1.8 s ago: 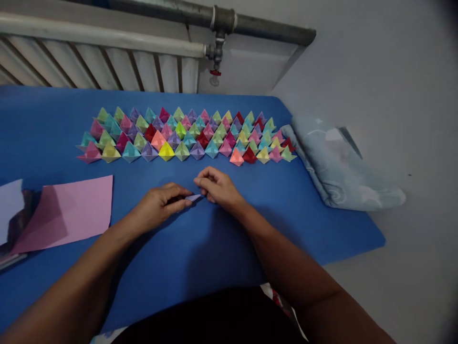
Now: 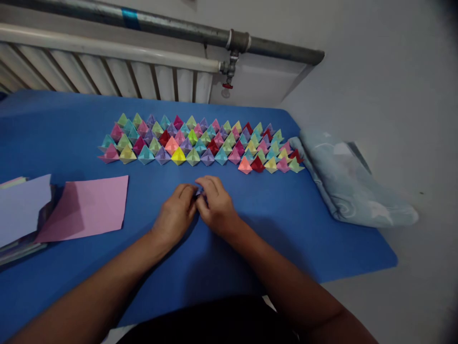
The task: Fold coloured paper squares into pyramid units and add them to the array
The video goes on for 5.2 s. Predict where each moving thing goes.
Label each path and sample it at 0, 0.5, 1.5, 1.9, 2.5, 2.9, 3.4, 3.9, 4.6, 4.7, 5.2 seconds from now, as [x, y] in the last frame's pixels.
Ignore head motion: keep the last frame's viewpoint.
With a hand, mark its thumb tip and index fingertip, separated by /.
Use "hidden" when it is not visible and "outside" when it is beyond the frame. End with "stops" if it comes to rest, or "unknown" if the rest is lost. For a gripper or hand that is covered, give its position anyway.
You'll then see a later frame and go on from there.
left hand: [193, 197]/[200, 190] [190, 192]/[195, 182] [191, 193]/[194, 182] [191, 190]/[191, 186] [194, 191]/[189, 185] [193, 184]/[187, 183] [196, 194]/[188, 187] [196, 195]/[190, 188] [202, 204]/[193, 207] [201, 205]/[192, 207] [200, 205]/[196, 204]
right hand: [200, 194]/[190, 181] [196, 191]/[194, 179] [197, 189]/[193, 185] [200, 188]/[191, 187] [203, 192]/[190, 189] [203, 195]/[189, 189] [199, 190]/[194, 194] [199, 191]/[198, 197] stops

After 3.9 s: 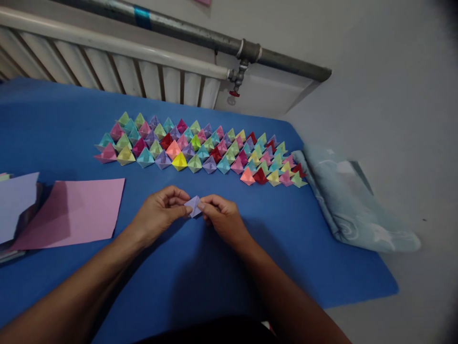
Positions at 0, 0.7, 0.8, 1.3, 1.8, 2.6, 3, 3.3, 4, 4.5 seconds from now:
lavender folded origami paper: [194, 206] [198, 208] [198, 208] [201, 205] [202, 203] [199, 209] [200, 211] [201, 214] [198, 199] [191, 204]
left hand: [197, 207]/[190, 198] [202, 217]/[192, 219] [201, 218]/[191, 220] [201, 218]/[195, 215] [199, 211]/[196, 215] [196, 211]/[189, 223] [200, 217]/[191, 223] [202, 217]/[193, 224] [202, 207]/[190, 208] [201, 205]/[189, 214]
right hand: [199, 202]/[198, 208] [200, 200]/[198, 204] [199, 202]/[199, 206] [200, 201]/[201, 205] [198, 203]/[199, 202] [198, 203]/[198, 212] [199, 204]/[200, 211] [199, 201]/[200, 211] [200, 206]/[203, 216] [195, 211]/[200, 218]

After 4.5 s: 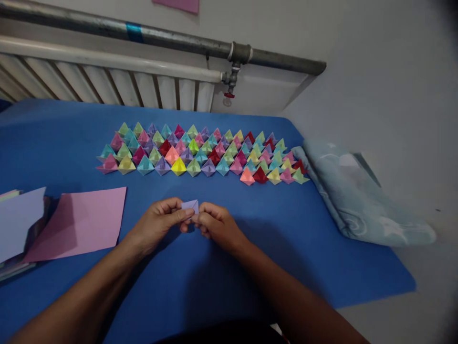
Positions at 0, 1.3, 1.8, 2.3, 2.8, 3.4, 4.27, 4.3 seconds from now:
lavender folded origami paper: [190, 208] [193, 207] [194, 213] [193, 219] [199, 226] [200, 225] stops
left hand: [199, 210]/[188, 219] [198, 208]/[189, 214] [199, 211]/[192, 212] [200, 215]/[191, 218] [193, 226]/[199, 230] [199, 229]/[202, 225] [199, 219]/[196, 225] [199, 219]/[196, 225]
right hand: [194, 215]/[200, 222] [198, 209]/[200, 219] [196, 213]/[201, 222] [195, 213]/[200, 219] [206, 223]/[198, 225] [207, 228]/[202, 228] [207, 218]/[210, 225] [207, 218]/[210, 225]

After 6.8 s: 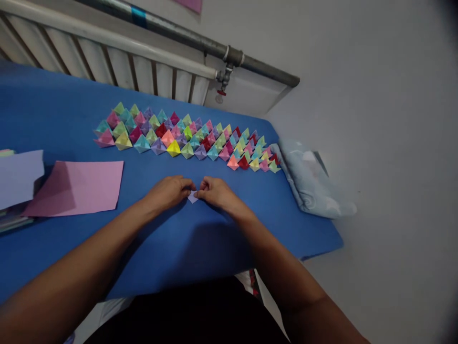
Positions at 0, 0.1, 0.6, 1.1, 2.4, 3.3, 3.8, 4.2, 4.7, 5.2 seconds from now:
lavender folded origami paper: [192, 197] [193, 197] [193, 197] [193, 197] [197, 181] [199, 185] stops
left hand: [188, 191]/[194, 191] [188, 191]/[195, 190] [188, 191]/[194, 191] [188, 191]/[195, 191] [194, 183]/[187, 179] [194, 185]/[196, 184] [194, 190]/[193, 193] stops
right hand: [196, 195]/[201, 192] [195, 195]/[200, 192] [195, 195]/[200, 191] [196, 196]/[202, 191] [196, 184]/[199, 184] [201, 187]/[198, 189] [198, 191]/[197, 191] [205, 194]/[199, 193] [203, 189]/[201, 191] [204, 190]/[202, 192]

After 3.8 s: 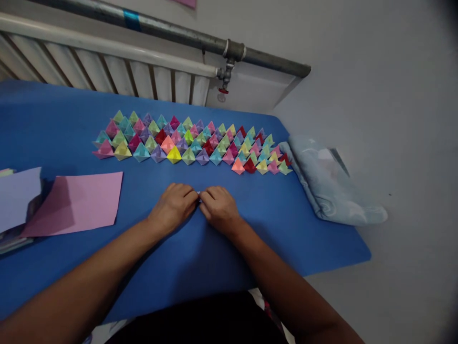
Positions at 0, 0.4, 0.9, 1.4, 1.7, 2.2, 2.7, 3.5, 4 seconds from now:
right hand: [200, 200]/[199, 199] [207, 203]/[201, 201] [205, 197]/[203, 199] [206, 199]/[204, 200] [206, 198]/[204, 201] [206, 199]/[206, 203] [205, 197]/[206, 201] [205, 193]/[206, 198] [206, 193]/[208, 196]

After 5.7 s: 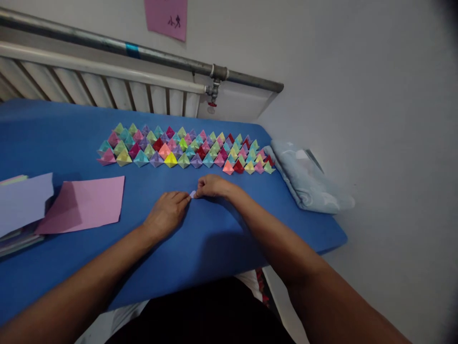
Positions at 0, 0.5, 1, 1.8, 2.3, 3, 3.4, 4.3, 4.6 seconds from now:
lavender folded origami paper: [193, 194] [192, 194] [191, 194] [195, 194] [196, 193] [197, 194] [195, 193] [192, 179] [189, 177]
left hand: [184, 202]/[191, 200] [184, 203]/[189, 202] [184, 203]/[189, 200] [182, 202]/[190, 200] [187, 186]/[191, 187] [194, 192]/[193, 193] [191, 190]/[192, 193] [180, 173]/[181, 177] [189, 179]/[181, 175]
right hand: [195, 196]/[199, 192] [195, 195]/[199, 194] [193, 195]/[198, 192] [199, 197]/[200, 193] [203, 181]/[199, 179] [196, 193]/[198, 192] [195, 191]/[196, 192] [198, 178]/[203, 180] [199, 181]/[200, 185]

